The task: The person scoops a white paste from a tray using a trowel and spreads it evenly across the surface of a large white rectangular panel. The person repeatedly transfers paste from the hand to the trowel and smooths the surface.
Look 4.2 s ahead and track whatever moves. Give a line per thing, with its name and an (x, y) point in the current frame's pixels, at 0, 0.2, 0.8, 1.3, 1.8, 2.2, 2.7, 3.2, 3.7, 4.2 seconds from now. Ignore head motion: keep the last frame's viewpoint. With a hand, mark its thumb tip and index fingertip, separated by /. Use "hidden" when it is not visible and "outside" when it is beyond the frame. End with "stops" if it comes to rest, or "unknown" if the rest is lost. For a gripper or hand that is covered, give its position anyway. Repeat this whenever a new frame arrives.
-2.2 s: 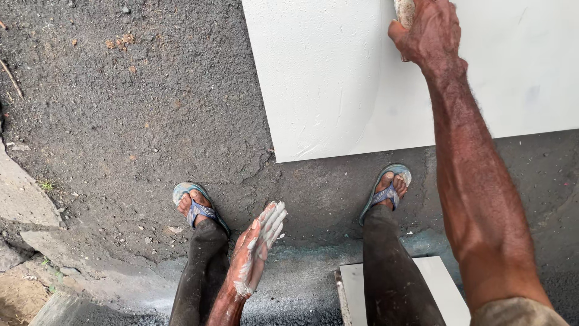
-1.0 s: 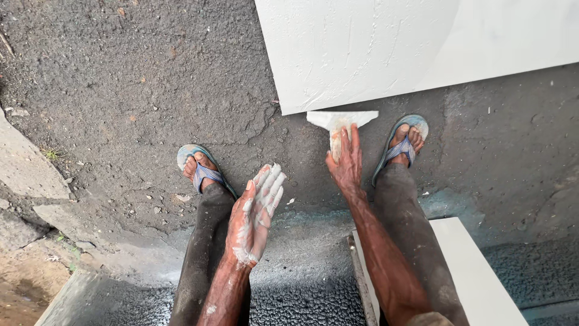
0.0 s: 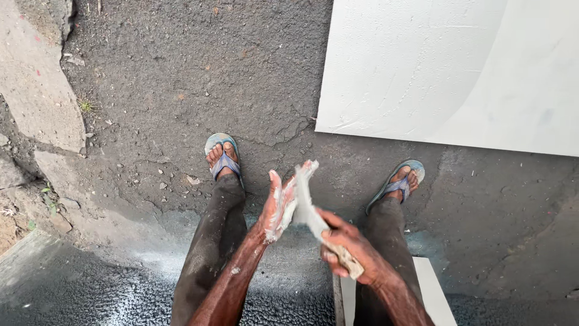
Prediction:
white T-shaped putty scraper: (317, 222) (323, 256) (365, 1) (360, 6) (325, 129) (318, 149) (281, 225) (337, 177) (555, 16) outside
left hand: (273, 180)/(308, 171) (295, 199)/(323, 207) (250, 156)/(268, 149) (239, 149)/(262, 144) (234, 156)/(256, 150) (237, 165)/(254, 156) (240, 173)/(277, 162) (245, 145)/(287, 138) (242, 129)/(282, 124) (227, 124)/(269, 118)
right hand: (331, 235)/(319, 214) (364, 252)/(319, 261) (348, 40)/(374, 3) (354, 26)/outside (308, 152)/(323, 129) (306, 172)/(321, 149) (280, 262)/(284, 221) (353, 203)/(332, 182) (544, 35)/(534, 19) (455, 9)/outside

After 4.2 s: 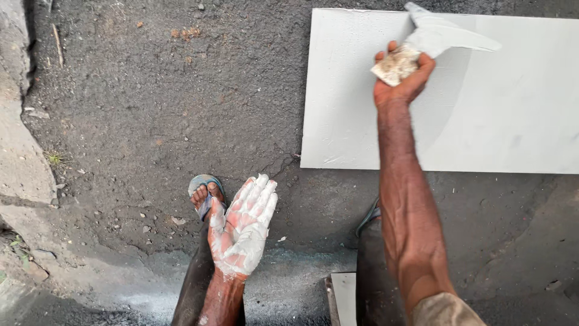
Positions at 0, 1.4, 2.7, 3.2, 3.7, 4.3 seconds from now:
white T-shaped putty scraper: (425, 43) (331, 143) (352, 109) (347, 38) (343, 44) (345, 46)
left hand: (211, 198)/(253, 179) (180, 216)/(224, 191) (227, 220)/(254, 205) (220, 212)/(247, 198) stops
right hand: (425, 55)/(413, 41) (342, 164)/(335, 144) (345, 139)/(366, 107) (343, 70)/(359, 32) (339, 69)/(352, 28) (342, 71)/(356, 34)

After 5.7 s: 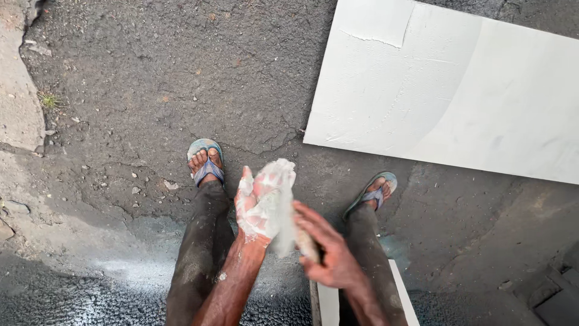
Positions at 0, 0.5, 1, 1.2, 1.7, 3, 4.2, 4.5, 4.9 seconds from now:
white T-shaped putty scraper: (294, 231) (355, 121) (371, 14) (368, 16) (364, 25) (366, 235) (412, 238) (499, 83) (490, 62)
left hand: (244, 171)/(278, 160) (229, 157)/(266, 147) (226, 153)/(258, 143) (224, 152)/(257, 142) (223, 153)/(255, 143) (281, 193)/(313, 194) (322, 195)/(329, 185) (314, 185)/(316, 177) (307, 180)/(310, 174)
right hand: (299, 265)/(296, 217) (343, 132)/(365, 103) (357, 47)/(378, 16) (357, 47)/(376, 15) (357, 45)/(374, 12) (380, 272)/(353, 237) (442, 269)/(397, 249) (484, 126)/(504, 95) (479, 78)/(499, 53)

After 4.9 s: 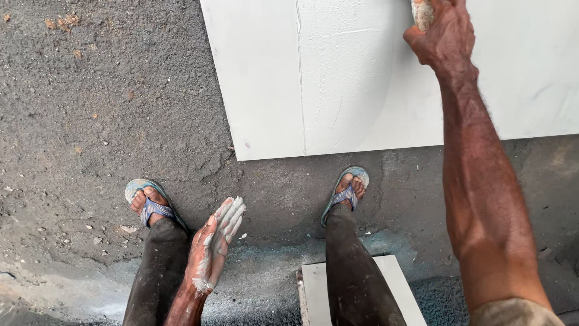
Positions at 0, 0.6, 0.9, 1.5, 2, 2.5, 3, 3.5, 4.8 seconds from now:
white T-shaped putty scraper: (422, 11) (416, 13) (416, 59) (335, 164) (200, 284) (271, 234) (391, 119) outside (344, 99)
left hand: (212, 217)/(230, 203) (218, 213)/(234, 201) (225, 218)/(240, 204) (223, 228)/(240, 212) (179, 224)/(213, 206) (101, 247)/(156, 209) (134, 225)/(194, 202) (134, 217)/(187, 193) (132, 222)/(187, 200)
right hand: (414, 35)/outside (408, 31)/outside (406, 98)/(424, 60) (315, 181)/(337, 163) (217, 325)/(204, 278) (275, 263)/(277, 225) (390, 153)/(401, 118) (469, 22)/outside (339, 122)/(353, 93)

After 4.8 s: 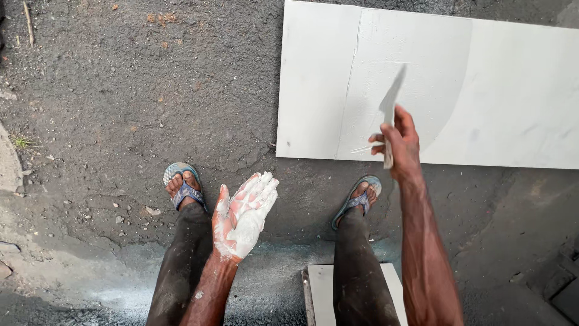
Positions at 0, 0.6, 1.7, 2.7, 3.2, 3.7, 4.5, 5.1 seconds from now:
white T-shaped putty scraper: (390, 113) (378, 29) (378, 183) (384, 60) (372, 38) (369, 41) (383, 211) (441, 300)
left hand: (219, 186)/(259, 175) (219, 182)/(254, 171) (248, 192)/(269, 183) (225, 188)/(260, 178) (219, 182)/(254, 171) (221, 182)/(254, 171) (281, 199)/(290, 184) (419, 251)/(438, 199)
right hand: (385, 130)/(396, 110) (368, 59)/(386, 28) (387, 201)/(375, 172) (371, 88)/(393, 62) (366, 61)/(383, 29) (365, 59)/(379, 25) (386, 232)/(382, 207) outside/(451, 297)

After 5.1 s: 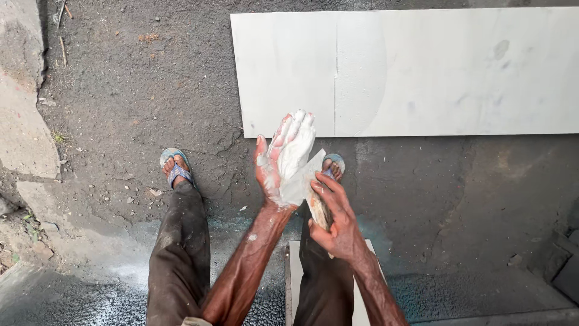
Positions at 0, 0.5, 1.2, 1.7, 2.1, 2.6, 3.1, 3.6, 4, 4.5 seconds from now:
white T-shaped putty scraper: (310, 192) (438, 210) outside (525, 292) (487, 136) (403, 35) (396, 34) (398, 57) (388, 123) (353, 152)
left hand: (261, 138)/(294, 118) (343, 170)/(399, 150) (570, 303)/(529, 192) (496, 160)/outside (358, 155)/(373, 146) (324, 171)/(338, 170) (323, 167)/(336, 165) (323, 166)/(335, 165) (321, 170)/(333, 167) (311, 173)/(319, 169)
right hand: (312, 224)/(313, 187) (459, 233)/(424, 208) outside/(439, 323) (565, 274)/(512, 271) (509, 155)/(468, 142) (400, 56)/(410, 31) (391, 51)/(403, 23) (390, 79)/(404, 56) (375, 142)/(391, 123) (347, 170)/(358, 151)

